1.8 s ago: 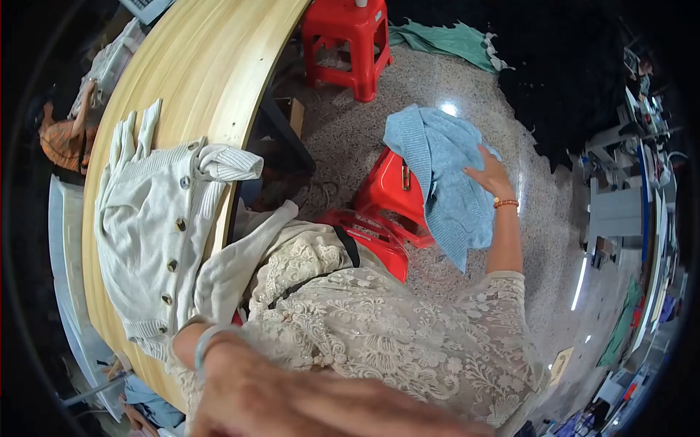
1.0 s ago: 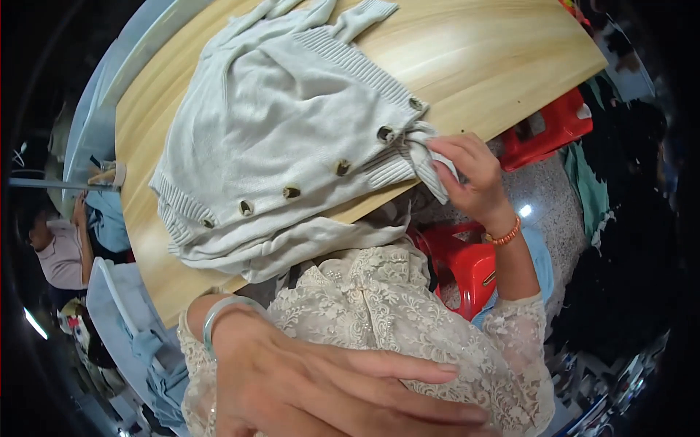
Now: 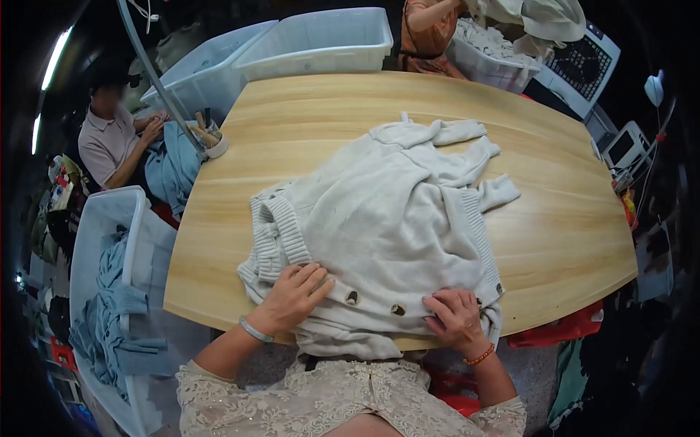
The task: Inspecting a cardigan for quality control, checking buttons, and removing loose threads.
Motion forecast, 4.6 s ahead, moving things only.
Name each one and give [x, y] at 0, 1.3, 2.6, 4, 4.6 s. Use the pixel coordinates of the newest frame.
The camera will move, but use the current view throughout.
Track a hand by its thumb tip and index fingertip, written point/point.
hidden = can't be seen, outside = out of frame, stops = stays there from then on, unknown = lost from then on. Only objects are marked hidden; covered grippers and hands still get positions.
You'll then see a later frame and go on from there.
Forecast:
light grey buttoned knit cardigan: [372, 235] [383, 243] [374, 221] [367, 226] [366, 218]
left hand: [316, 294]/[329, 281] [269, 272]/[265, 248] [284, 259]/[283, 260] [319, 267]/[317, 244] [309, 251]/[308, 245]
right hand: [428, 319]/[429, 301] [476, 250]/[487, 237] [298, 261]/[298, 254] [331, 256]/[318, 233] [334, 252]/[313, 235]

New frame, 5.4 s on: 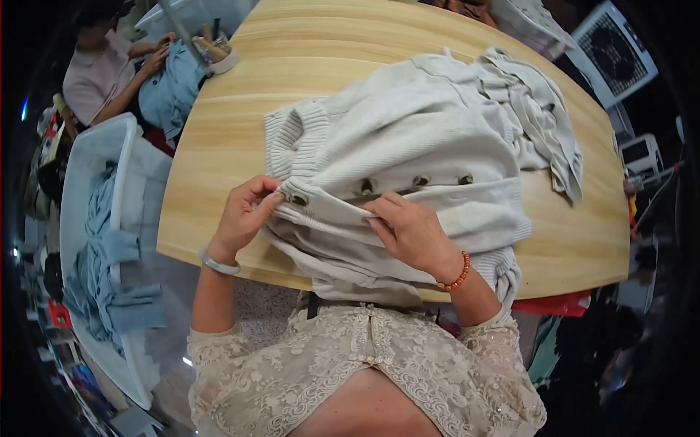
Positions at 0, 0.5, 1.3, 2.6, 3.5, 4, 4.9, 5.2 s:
light grey buttoned knit cardigan: [394, 175] [404, 178] [432, 179] [432, 182] [426, 174] [444, 175] [442, 180] [446, 185]
left hand: [280, 197]/[284, 192] [332, 223]/[347, 212] [356, 187]/[357, 184] [336, 203]/[346, 201] [400, 192]/[403, 170] [408, 201]/[407, 197] [380, 206]/[395, 199] [378, 203]/[393, 201]
right hand: [372, 222]/[370, 211] [360, 237]/[357, 226] [356, 221]/[366, 199] [373, 223]/[362, 208] [407, 232]/[409, 221] [405, 228]/[412, 213] [403, 224]/[408, 202] [406, 227]/[409, 210]

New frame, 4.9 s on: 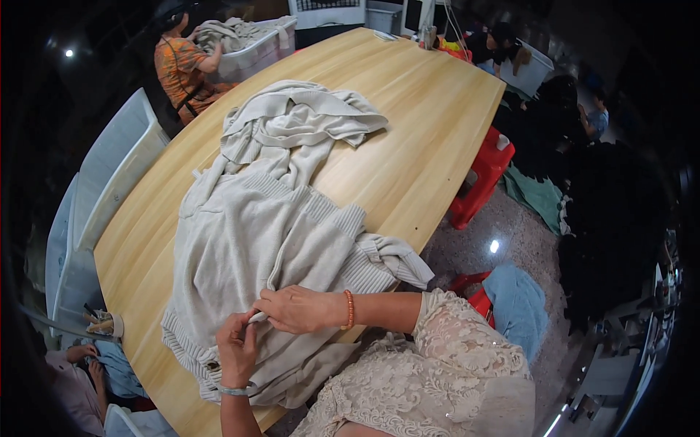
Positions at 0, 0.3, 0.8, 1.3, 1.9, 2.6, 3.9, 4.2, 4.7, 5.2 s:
light grey buttoned knit cardigan: [262, 268] [267, 268] [260, 280] [253, 270] [255, 271] [259, 286] [251, 272] [259, 273] [262, 274] [269, 265]
left hand: [252, 328]/[253, 314] [247, 329]/[251, 318] [250, 331]/[240, 335] [277, 284]/[273, 278] [281, 304]/[281, 290] [280, 316]/[282, 312] [309, 302]/[304, 286] [291, 297]/[297, 284] [296, 301]/[299, 294] [293, 288]/[291, 278]
right hand: [276, 321]/[261, 307] [280, 320]/[264, 312] [296, 311]/[295, 301] [303, 299]/[295, 291] [302, 298]/[284, 281] [308, 308]/[298, 304] [320, 298]/[305, 275] [325, 285]/[306, 275] [325, 299]/[313, 293] [336, 275]/[339, 268]

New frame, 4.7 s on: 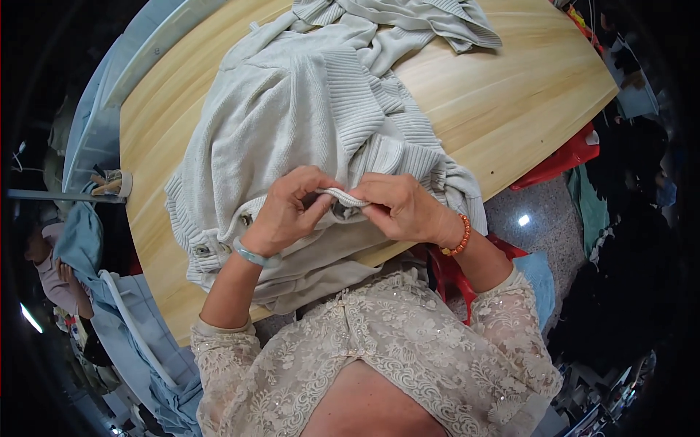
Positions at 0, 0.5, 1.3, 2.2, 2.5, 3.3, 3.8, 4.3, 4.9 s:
light grey buttoned knit cardigan: [301, 153] [313, 145] [304, 141] [282, 150] [293, 145] [309, 147] [275, 152] [500, 174] [417, 136]
left hand: [330, 198]/[337, 191] [333, 183]/[336, 170] [362, 151]/[355, 146] [392, 146]/[388, 152] [372, 179]/[377, 157] [368, 167]/[367, 160] [281, 182]/[262, 149] [377, 210]/[337, 71] [370, 115]/[385, 76]
right hand: [365, 208]/[354, 196] [389, 185]/[397, 178] [402, 171]/[398, 160] [398, 175]/[396, 139] [392, 178]/[387, 148] [391, 174]/[387, 173] [436, 129]/[448, 78] [426, 77]/[429, 62] [473, 60]/[458, 30]

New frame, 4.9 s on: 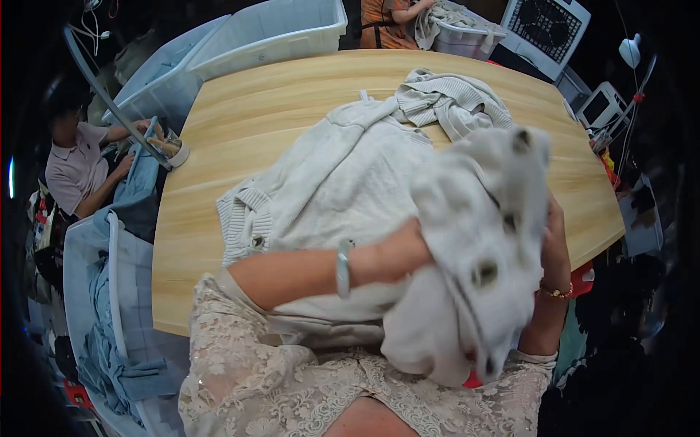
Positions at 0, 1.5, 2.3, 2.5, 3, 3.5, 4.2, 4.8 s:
light grey buttoned knit cardigan: [334, 197] [311, 210] [363, 207] [354, 216] [319, 213] [322, 211] [332, 208] [330, 208]
left hand: [465, 231]/[472, 204] [225, 153]/[229, 142] [242, 276]/[240, 261] [227, 263]/[225, 254] [255, 246]/[250, 240] [255, 252]/[255, 253] [261, 238]/[261, 237] [267, 255]/[270, 243]
right hand: [527, 212]/[525, 184] [474, 147]/[469, 136] [447, 243]/[453, 231] [475, 224]/[475, 226] [361, 212]/[353, 199] [267, 256]/[271, 250] [272, 267]/[268, 254] [280, 264]/[275, 240]

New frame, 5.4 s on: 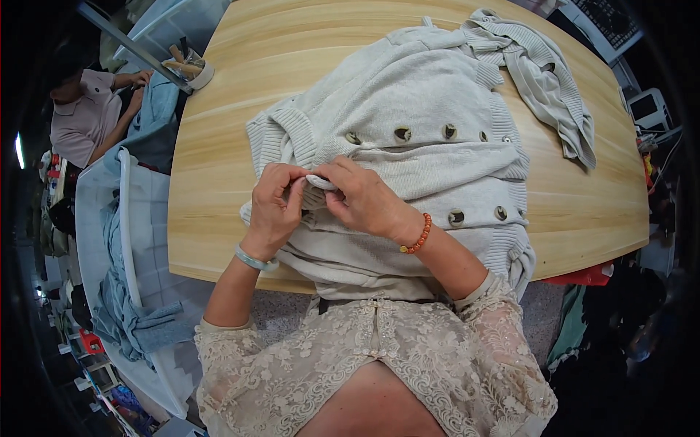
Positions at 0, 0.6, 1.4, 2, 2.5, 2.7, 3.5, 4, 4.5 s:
light grey buttoned knit cardigan: [394, 142] [396, 145] [419, 133] [407, 142] [402, 144] [408, 132] [437, 123] [426, 126] [416, 129]
left hand: [299, 179]/[306, 173] [271, 163]/[273, 157] [344, 152]/[346, 151] [338, 166]/[346, 158] [325, 168]/[316, 163] [343, 144]/[340, 133] [381, 165]/[390, 149] [381, 154]/[389, 153] [383, 156]/[388, 156]
right hand: [331, 192]/[319, 171] [363, 182]/[363, 174] [353, 180]/[358, 149] [373, 178]/[366, 163] [392, 176]/[397, 167] [411, 169]/[410, 163] [396, 167]/[402, 157] [409, 168]/[400, 161] [418, 167]/[406, 157]

